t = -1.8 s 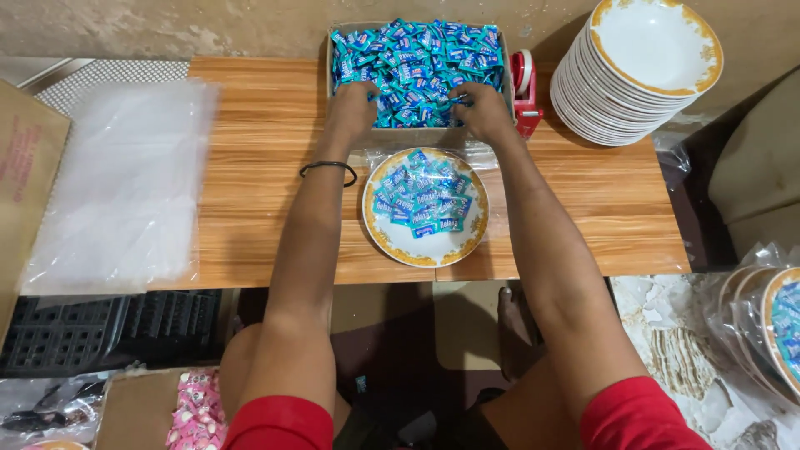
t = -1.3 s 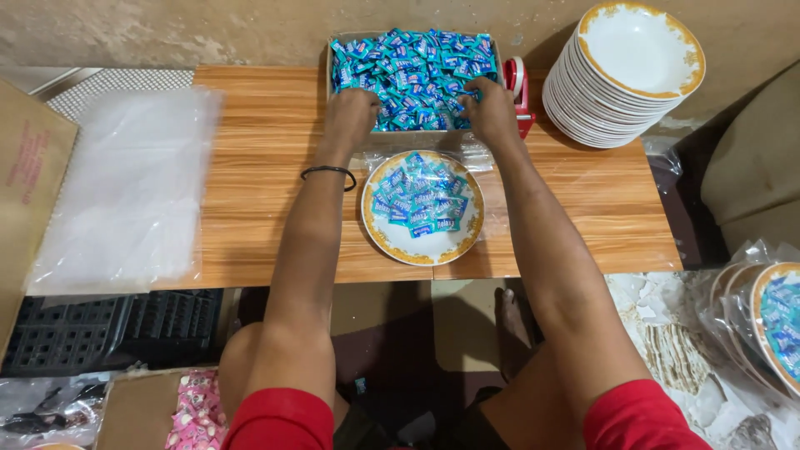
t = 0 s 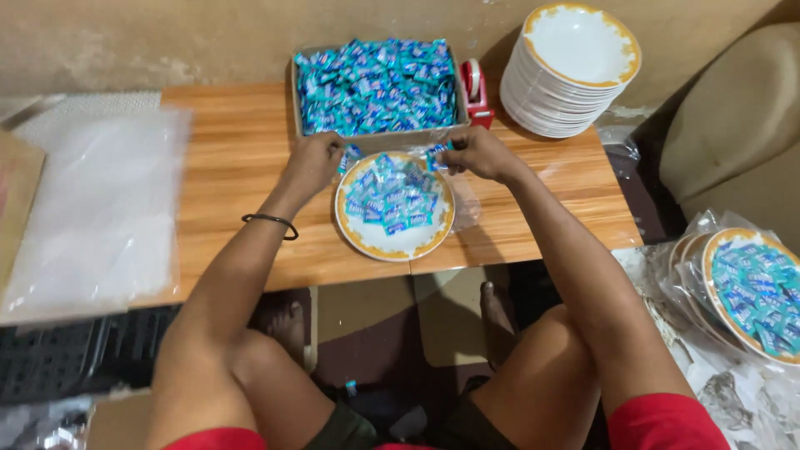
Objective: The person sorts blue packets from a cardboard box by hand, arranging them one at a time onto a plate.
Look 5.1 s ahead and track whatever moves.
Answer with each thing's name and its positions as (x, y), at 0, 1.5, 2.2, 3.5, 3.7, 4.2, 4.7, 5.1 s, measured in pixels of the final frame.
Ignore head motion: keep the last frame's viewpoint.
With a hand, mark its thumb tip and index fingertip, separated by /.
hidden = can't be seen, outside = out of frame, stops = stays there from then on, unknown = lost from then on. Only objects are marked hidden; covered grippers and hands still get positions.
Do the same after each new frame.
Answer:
blue candy packet: (349, 157) (350, 206) (349, 208) hidden hidden hidden hidden hidden
blue candy packet: (438, 156) (408, 221) (380, 240) hidden hidden hidden hidden hidden
left hand: (339, 155)/(342, 150) (337, 203)/(343, 196) (338, 205)/(345, 198) (369, 231)/(381, 221) (362, 231)/(374, 212) (385, 248)/(381, 228) (368, 230)/(368, 216) (369, 219)/(370, 222)
right hand: (443, 159)/(440, 156) (422, 224)/(417, 224) (394, 251)/(375, 239) (419, 232)/(403, 218) (417, 235)/(404, 224) (417, 238)/(403, 215) (410, 241)/(403, 220) (407, 232)/(411, 226)

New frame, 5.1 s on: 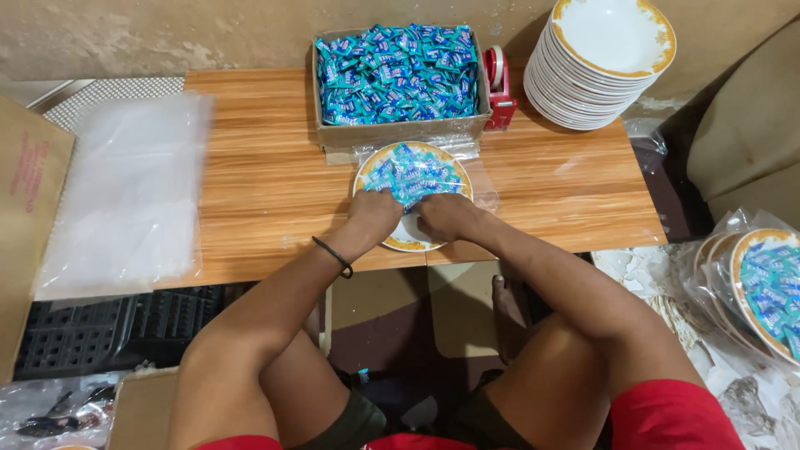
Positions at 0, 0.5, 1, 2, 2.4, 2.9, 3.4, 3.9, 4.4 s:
blue candy packet: hidden hidden hidden (336, 106) (346, 99) (368, 183) (374, 191) (376, 197) (389, 216)
blue candy packet: hidden hidden hidden (464, 92) (442, 106) (440, 204) (435, 207) (430, 216) (431, 219)
left hand: (384, 208)/(385, 211) (394, 202)/(397, 200) (358, 115)/(353, 103) (336, 109)/(342, 98) (350, 100)/(348, 91) (363, 188)/(369, 185) (377, 203)/(378, 200) (381, 209)/(380, 207) (383, 219)/(390, 216)
right hand: (422, 221)/(427, 216) (440, 131)/(446, 128) (431, 109)/(439, 86) (457, 100)/(457, 91) (443, 120)/(433, 112) (448, 207)/(440, 204) (448, 212)/(436, 207) (451, 219)/(436, 214) (454, 221)/(442, 219)

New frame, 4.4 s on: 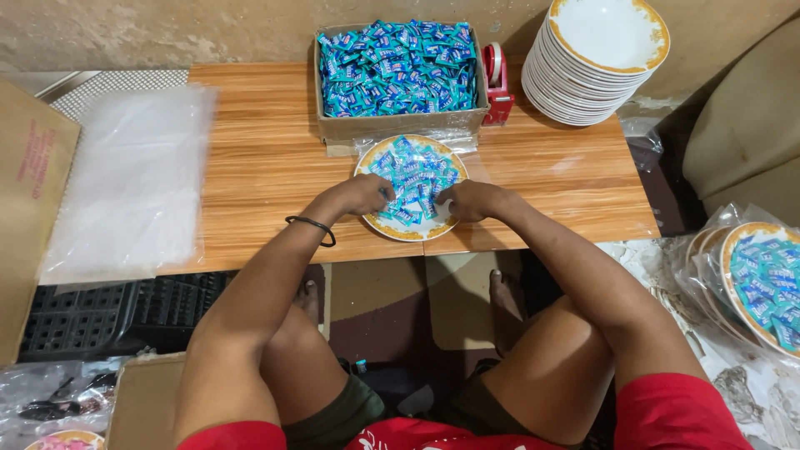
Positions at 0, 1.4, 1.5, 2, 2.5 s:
left hand: (382, 205)/(389, 203) (380, 206)/(379, 203) (391, 221)/(391, 220) (391, 197)/(388, 195) (378, 124)/(369, 78)
right hand: (453, 207)/(440, 207) (430, 217)/(419, 206) (427, 222)/(417, 218) (430, 198)/(422, 190) (418, 112)/(430, 81)

